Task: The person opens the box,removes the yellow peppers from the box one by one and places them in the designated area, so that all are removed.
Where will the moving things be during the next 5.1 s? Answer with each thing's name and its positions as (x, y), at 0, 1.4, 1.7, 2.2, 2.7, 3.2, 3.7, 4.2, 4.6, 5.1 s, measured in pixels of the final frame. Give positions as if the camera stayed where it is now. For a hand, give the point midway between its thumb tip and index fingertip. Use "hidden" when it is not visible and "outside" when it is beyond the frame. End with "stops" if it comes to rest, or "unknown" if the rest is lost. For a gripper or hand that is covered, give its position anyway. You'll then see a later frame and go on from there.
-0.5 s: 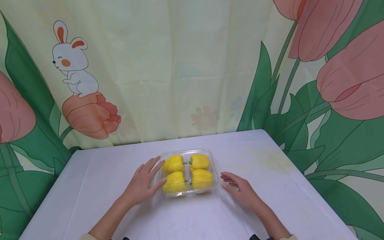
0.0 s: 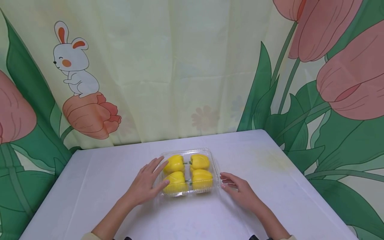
left hand: (170, 173) (178, 178) (178, 178) unknown
right hand: (222, 181) (219, 182) (219, 182) (219, 184) (220, 186) (219, 185) (221, 185) (224, 182) (220, 175) (217, 173)

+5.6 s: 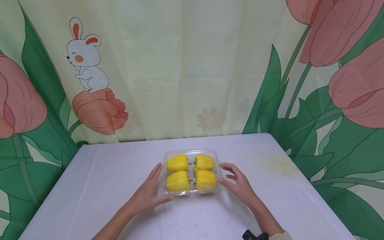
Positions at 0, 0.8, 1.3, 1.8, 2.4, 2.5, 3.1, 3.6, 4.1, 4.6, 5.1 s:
left hand: (169, 181) (168, 183) (169, 183) (169, 186) (167, 187) (167, 189) (167, 191) stops
right hand: (221, 173) (217, 173) (215, 175) (214, 178) (214, 179) (214, 178) (214, 179) (214, 179) (215, 177) (223, 168) (219, 169)

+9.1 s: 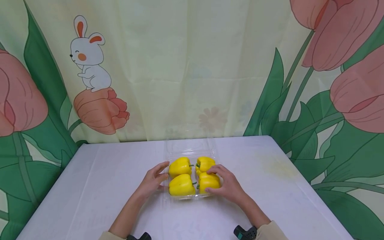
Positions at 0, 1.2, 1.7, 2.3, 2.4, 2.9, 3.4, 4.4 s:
yellow bell pepper: (209, 183) (211, 184) (212, 184) (214, 182) (214, 181) (215, 179) (218, 177) (222, 172)
right hand: (207, 182) (207, 184) (210, 182) (214, 180) (214, 179) (216, 176) (219, 173) (224, 168)

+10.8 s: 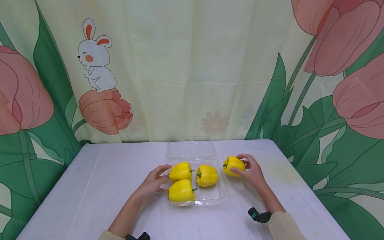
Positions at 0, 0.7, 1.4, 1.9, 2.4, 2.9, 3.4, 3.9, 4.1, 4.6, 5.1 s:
right hand: (237, 162) (235, 162) (233, 163) (231, 164) (231, 165) (231, 166) (231, 165) (232, 165) (232, 164) (233, 164) (228, 165)

